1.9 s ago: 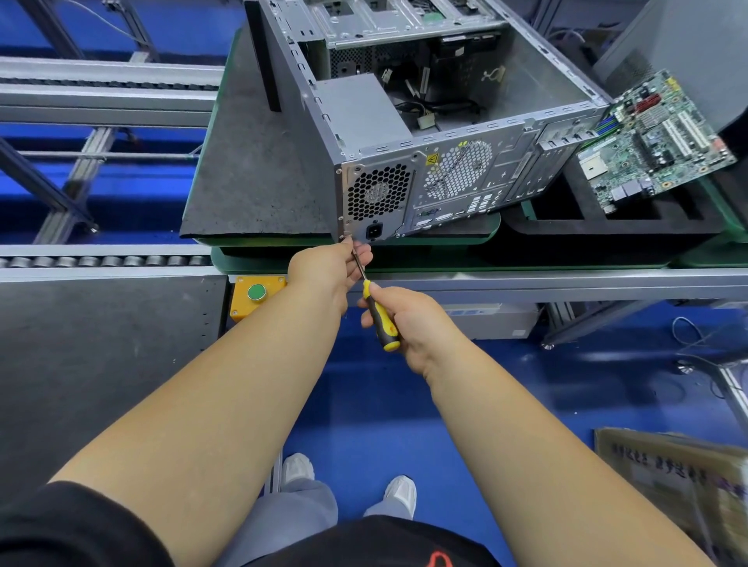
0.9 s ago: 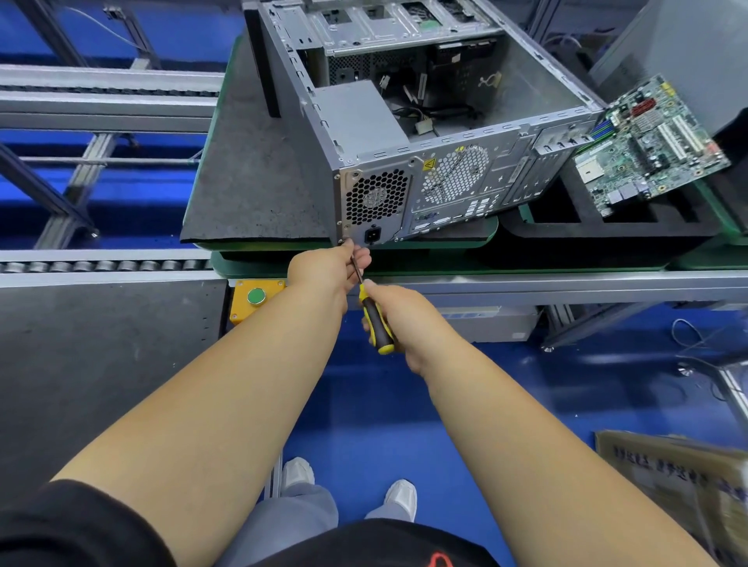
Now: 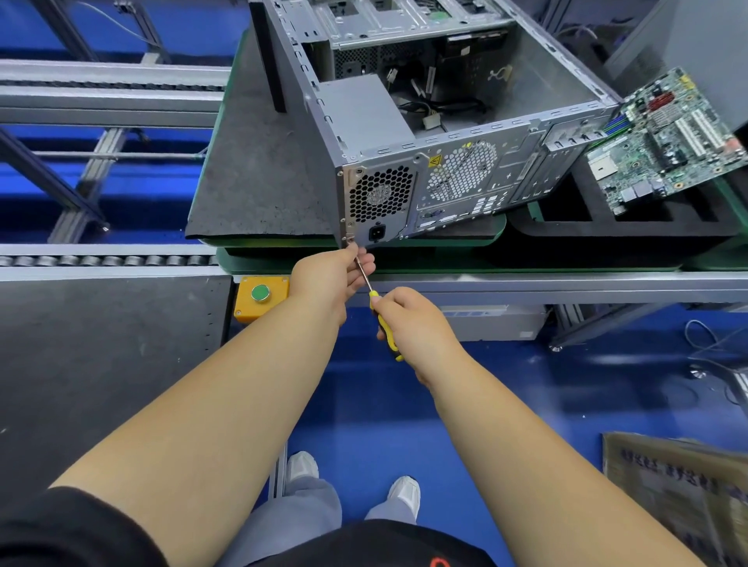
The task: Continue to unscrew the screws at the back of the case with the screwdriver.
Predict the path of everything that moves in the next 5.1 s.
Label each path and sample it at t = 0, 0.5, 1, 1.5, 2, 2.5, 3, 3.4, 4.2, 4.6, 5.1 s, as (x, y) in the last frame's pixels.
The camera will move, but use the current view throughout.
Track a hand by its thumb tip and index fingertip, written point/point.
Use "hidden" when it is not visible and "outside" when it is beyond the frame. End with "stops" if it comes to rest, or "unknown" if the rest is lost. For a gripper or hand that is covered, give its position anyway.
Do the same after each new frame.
yellow and black screwdriver: (379, 311) (492, 269) (704, 210) (722, 172) (633, 171) (609, 151) (633, 152) (584, 168) (432, 271) (428, 286) (422, 289)
small screw: (353, 244) (441, 268) (636, 202) hidden hidden hidden hidden hidden hidden hidden hidden
left hand: (353, 247)/(366, 252) (421, 251)/(441, 259) (631, 201)/(668, 226) (627, 171)/(646, 181) (593, 193)/(598, 175) (584, 181)/(578, 176) (592, 185)/(604, 176) (524, 204)/(532, 198) (391, 261)/(393, 253) (396, 250)/(404, 244) (395, 248)/(409, 242)
right hand: (376, 291)/(376, 313) (454, 269)/(464, 278) (640, 214)/(639, 206) (666, 181)/(677, 172) (612, 175)/(610, 178) (595, 163)/(591, 157) (613, 168)/(618, 171) (562, 189)/(564, 191) (422, 280)/(414, 283) (430, 277)/(412, 284) (423, 282)/(407, 288)

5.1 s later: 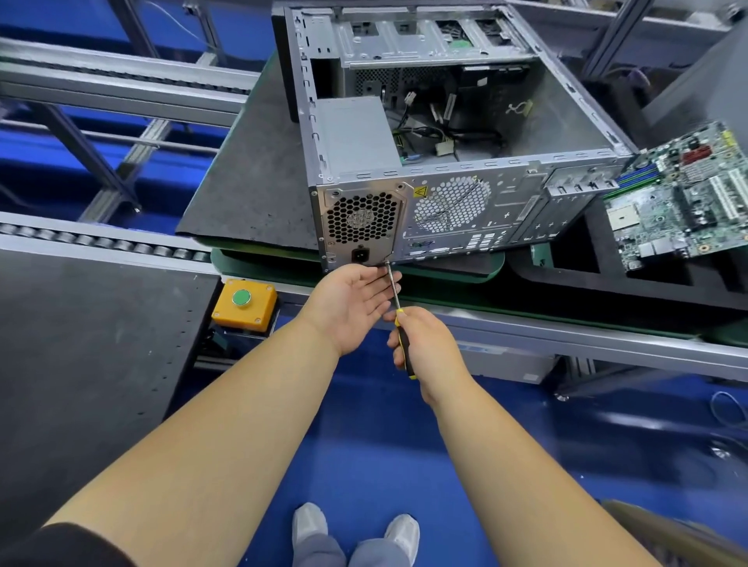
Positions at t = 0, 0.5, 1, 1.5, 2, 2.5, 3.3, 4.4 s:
left hand: (375, 273)/(393, 269) (390, 274)/(395, 270) (396, 272)/(402, 280) (396, 271)/(400, 274) (389, 266)/(396, 269) (397, 272)/(398, 277) (387, 267)/(395, 270) (395, 270)/(397, 269)
right hand: (402, 313)/(384, 317) (396, 312)/(385, 314) (392, 315)/(391, 313) (411, 315)/(386, 326) (412, 313)/(391, 327) (401, 311)/(408, 323) (400, 308)/(378, 319) (409, 308)/(377, 326)

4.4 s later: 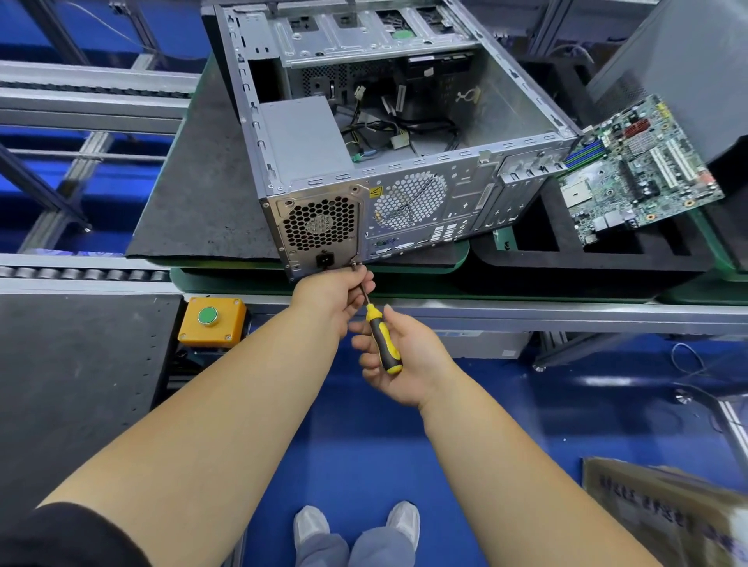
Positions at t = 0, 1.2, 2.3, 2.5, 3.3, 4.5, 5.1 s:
left hand: (363, 270)/(364, 269) (373, 274)/(368, 289) (361, 274)/(372, 281) (359, 274)/(372, 280) (367, 279)/(369, 288) (357, 275)/(369, 278) (352, 268)/(368, 268)
right hand: (380, 307)/(350, 329) (367, 314)/(385, 318) (373, 305)/(352, 319) (372, 306)/(354, 320) (360, 318)/(373, 322) (375, 309)/(372, 328) (371, 312)/(386, 317)

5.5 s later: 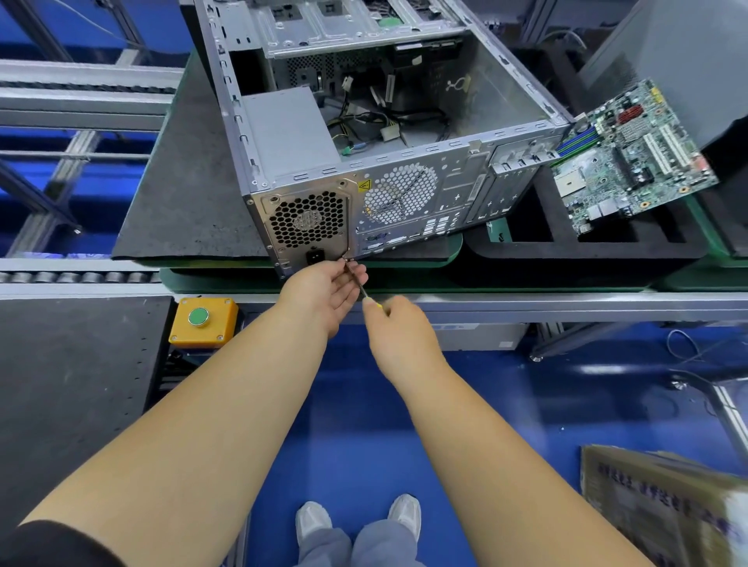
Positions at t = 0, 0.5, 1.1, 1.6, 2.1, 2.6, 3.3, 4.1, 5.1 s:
yellow and black screwdriver: (372, 300) (364, 315) (373, 306) (369, 311) (371, 309) (372, 311) (372, 307) (380, 310) (373, 304)
right hand: (366, 298)/(372, 322) (366, 305)/(350, 328) (361, 306)/(381, 319) (375, 302)/(357, 324) (362, 309)/(382, 312) (363, 314)/(382, 316) (363, 304)/(378, 317) (376, 307)/(380, 325) (369, 301)/(375, 319)

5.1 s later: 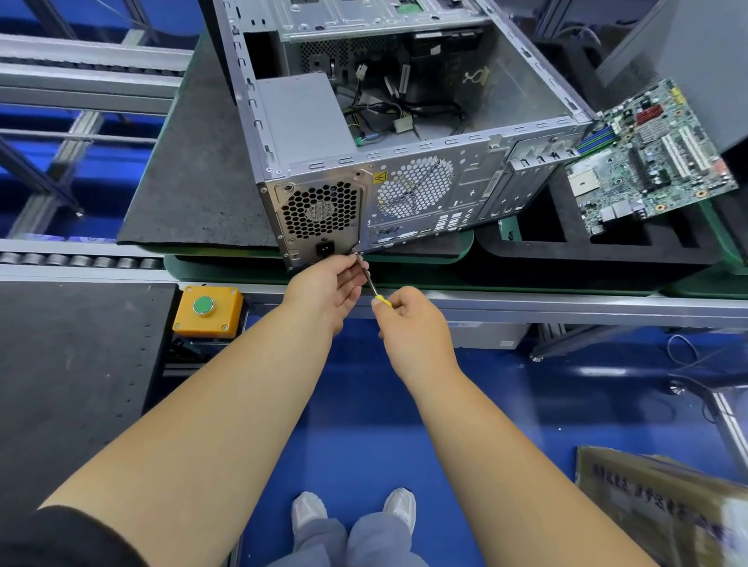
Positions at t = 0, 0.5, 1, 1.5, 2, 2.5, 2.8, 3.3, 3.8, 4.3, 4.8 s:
yellow and black screwdriver: (382, 299) (376, 311) (375, 306) (374, 314) (382, 305) (378, 304) (384, 303) (375, 312) (375, 309) (379, 305) (385, 311)
right hand: (378, 296)/(383, 315) (376, 301)/(359, 308) (364, 306)/(383, 309) (371, 302)/(351, 315) (371, 305)/(382, 316) (387, 299)/(374, 309) (374, 307)/(382, 304) (380, 301)/(359, 316) (370, 301)/(366, 310) (366, 305)/(381, 312) (377, 311)/(384, 318)

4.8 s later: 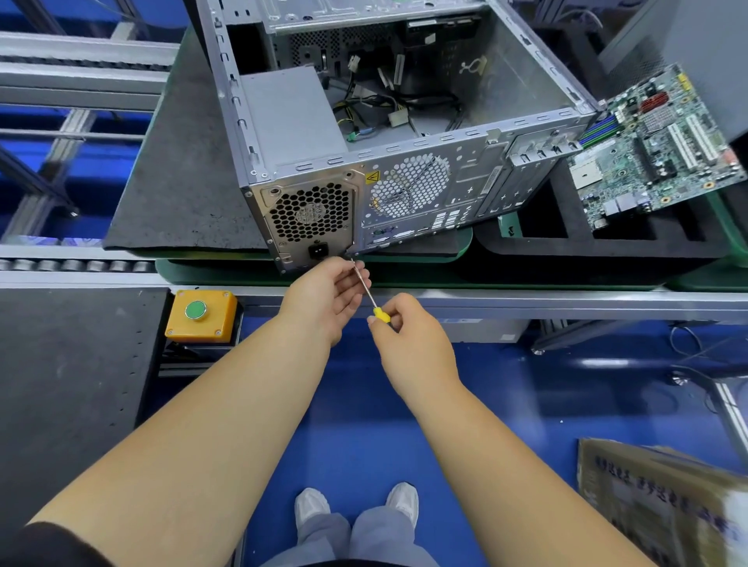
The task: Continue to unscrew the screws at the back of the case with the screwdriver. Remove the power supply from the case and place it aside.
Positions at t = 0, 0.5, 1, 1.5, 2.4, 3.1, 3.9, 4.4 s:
yellow and black screwdriver: (381, 314) (474, 278) (533, 239) (649, 189) (586, 168) (566, 184) hidden hidden
open metal computer case: (394, 116) (394, 116) (394, 116) (394, 116) (394, 116) (394, 116) (395, 103) (350, 71)
left hand: (351, 266)/(364, 265) (416, 267)/(425, 274) (456, 230)/(475, 234) (495, 137)/(522, 110) (582, 86)/(613, 58) (548, 87)/(566, 64) (376, 80)/(288, 62) (312, 42)/(246, 21)
right hand: (373, 314)/(380, 322) (437, 268)/(431, 256) (474, 222)/(481, 229) (603, 197)/(608, 194) (583, 172)/(586, 178) (561, 186)/(576, 182) (488, 90)/(498, 49) (440, 64)/(457, 42)

